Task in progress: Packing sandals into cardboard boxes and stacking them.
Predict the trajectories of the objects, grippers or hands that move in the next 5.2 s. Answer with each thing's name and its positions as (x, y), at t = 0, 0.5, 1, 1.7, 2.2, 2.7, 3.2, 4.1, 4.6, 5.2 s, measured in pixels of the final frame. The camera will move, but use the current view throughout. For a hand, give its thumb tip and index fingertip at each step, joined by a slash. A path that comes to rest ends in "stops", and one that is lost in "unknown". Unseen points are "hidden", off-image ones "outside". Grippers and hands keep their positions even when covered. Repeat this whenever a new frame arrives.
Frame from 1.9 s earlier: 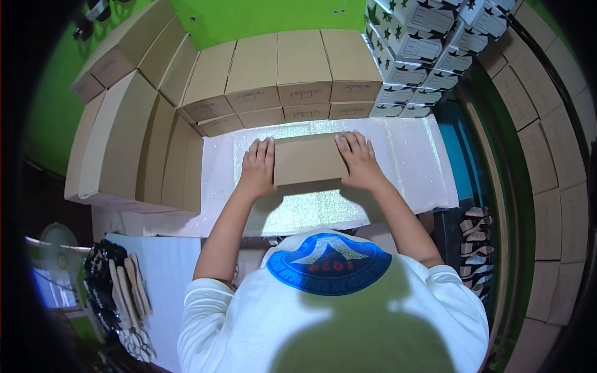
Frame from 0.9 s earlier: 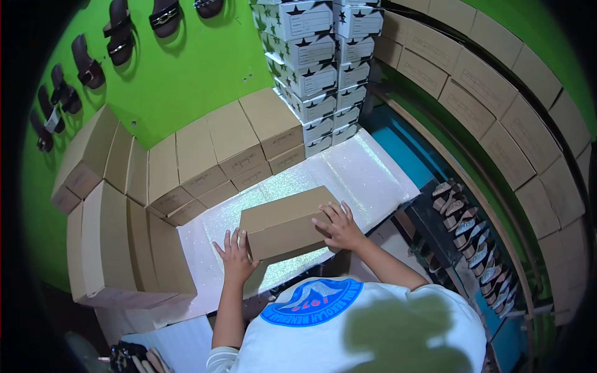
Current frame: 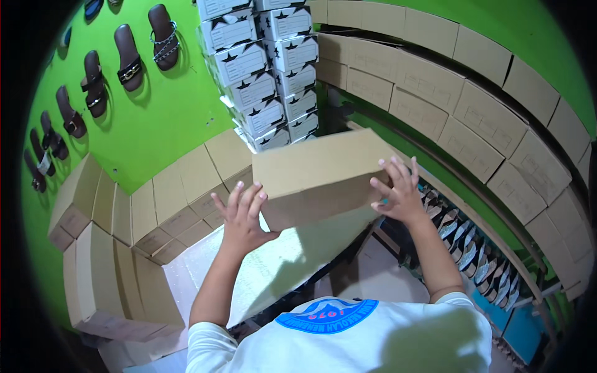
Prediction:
brown cardboard shoe box: (322, 177) (385, 51) outside outside outside outside outside outside outside outside
left hand: (278, 230)/(264, 191) (355, 90)/(354, 34) outside (326, 8)/outside (327, 41)/(327, 19) (336, 59)/(342, 41) (331, 70)/(335, 54) (331, 78)/(336, 62) (333, 81)/(338, 64) (327, 85)/(332, 67)
right hand: (375, 205)/(368, 181) (453, 68)/(468, 41) (383, 4)/outside outside outside outside outside outside outside outside

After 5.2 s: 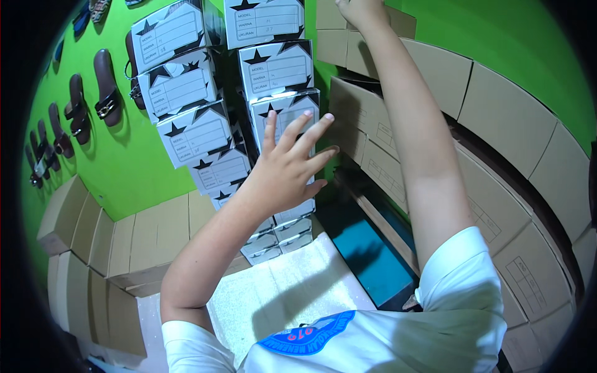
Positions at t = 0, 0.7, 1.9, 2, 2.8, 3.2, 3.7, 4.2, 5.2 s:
brown cardboard shoe box: (73, 298) (73, 298) (73, 298) (73, 298) (72, 299) (76, 308) (156, 322) (195, 337) (213, 345)
left hand: (320, 183)/(331, 155) (249, 264)/(231, 237) (156, 358)/(136, 336) (151, 361)/(131, 340) unknown
right hand: (335, 5)/outside (257, 253)/(245, 232) (196, 347)/(185, 323) (199, 352)/(188, 327) (91, 346)/(77, 314) (90, 351)/(80, 316) (173, 366)/(179, 347) (226, 368)/(221, 350) (249, 362)/(248, 339)

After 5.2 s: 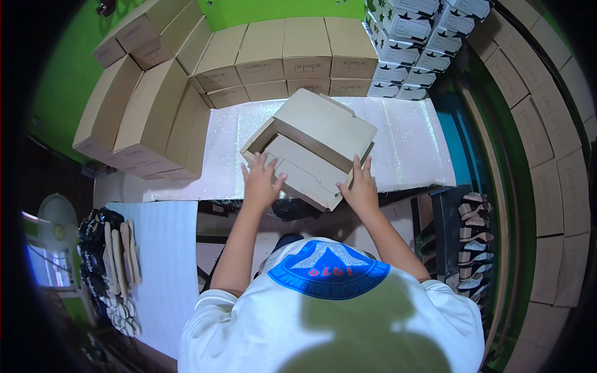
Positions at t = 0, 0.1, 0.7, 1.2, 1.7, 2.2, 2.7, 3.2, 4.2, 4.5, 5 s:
left hand: (287, 178)/(278, 162) (278, 176)/(269, 163) (259, 160)/(258, 161) (258, 156)/(255, 154) (272, 197)/(270, 194) (274, 196)/(273, 185) (275, 197)/(271, 193) (269, 195)/(247, 172) (267, 250)/(251, 223) (259, 270)/(251, 245) (253, 307)/(242, 283)
right hand: (342, 184)/(356, 155) (346, 179)/(361, 151) (354, 155)/(358, 144) (353, 149)/(357, 141) (345, 193)/(339, 186) (345, 191)/(345, 184) (341, 194)/(344, 180) (343, 189)/(361, 169) (297, 264)/(300, 246) (288, 278)/(288, 259) (276, 303)/(277, 286)

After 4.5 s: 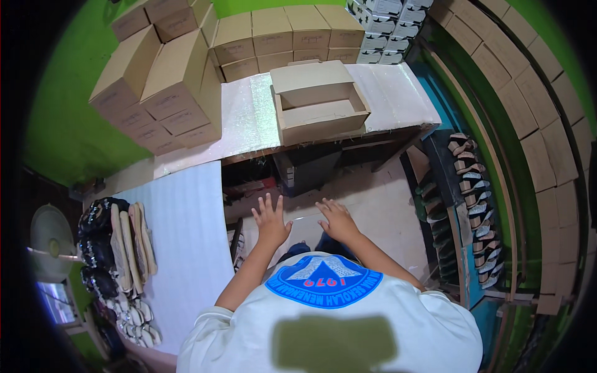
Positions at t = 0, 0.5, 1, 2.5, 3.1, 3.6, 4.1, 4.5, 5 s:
pair of white jeweled sandals: (142, 336) (142, 336) (142, 336) (142, 336) (137, 331) (135, 335) (220, 361) (287, 368) (319, 328)
left hand: (290, 223)/(279, 196) (293, 261)/(278, 235) (271, 302)/(256, 280) (138, 336)/(118, 312) (136, 334)/(124, 315) (132, 334)/(117, 317) (194, 351)/(184, 337) (249, 361)/(247, 350) (275, 327)/(275, 307)
right hand: (321, 223)/(318, 203) (316, 250)/(315, 227) (295, 294)/(294, 275) (169, 342)/(160, 325) (165, 339)/(157, 322) (173, 343)/(162, 329) (262, 367)/(271, 358) (325, 368)/(344, 359) (353, 335)/(374, 316)

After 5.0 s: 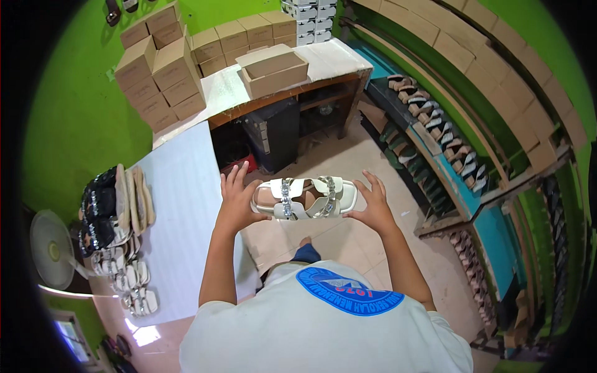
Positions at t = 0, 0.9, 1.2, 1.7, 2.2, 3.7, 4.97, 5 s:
pair of white jeweled sandals: (304, 198) (298, 110) (292, 83) (274, 74) (274, 77) (274, 77) hidden hidden
left hand: (266, 219)/(260, 184) (274, 131)/(264, 107) (272, 104)/(259, 84) (259, 92)/(247, 79) (261, 96)/(239, 83) (233, 59)/(236, 68) (275, 93)/(269, 79) (272, 93)/(266, 79)
right hand: (346, 218)/(354, 183) (332, 124)/(330, 98) (323, 90)/(319, 70) (300, 77)/(296, 62) (303, 85)/(300, 67) (279, 47)/(278, 37) (293, 85)/(287, 78) (295, 84)/(289, 77)

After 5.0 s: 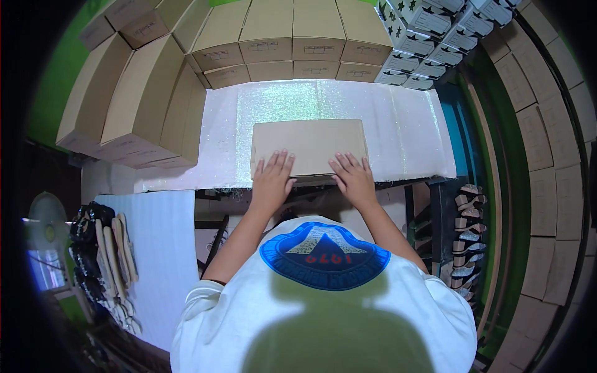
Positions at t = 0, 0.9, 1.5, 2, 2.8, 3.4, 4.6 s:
brown cardboard shoe box: (310, 149) (310, 152) (307, 151) (314, 145) (312, 141) (316, 163) (337, 137)
left hand: (294, 182)/(292, 155) (275, 179)/(259, 151) (272, 135)/(255, 122) (280, 147)/(267, 108) (270, 161)/(270, 112) (272, 190)/(273, 158) (275, 181)/(272, 128)
right hand: (335, 178)/(331, 161) (349, 173)/(356, 155) (345, 146)/(356, 118) (348, 167)/(355, 113) (347, 160)/(353, 113) (356, 184)/(357, 153) (373, 164)/(374, 127)

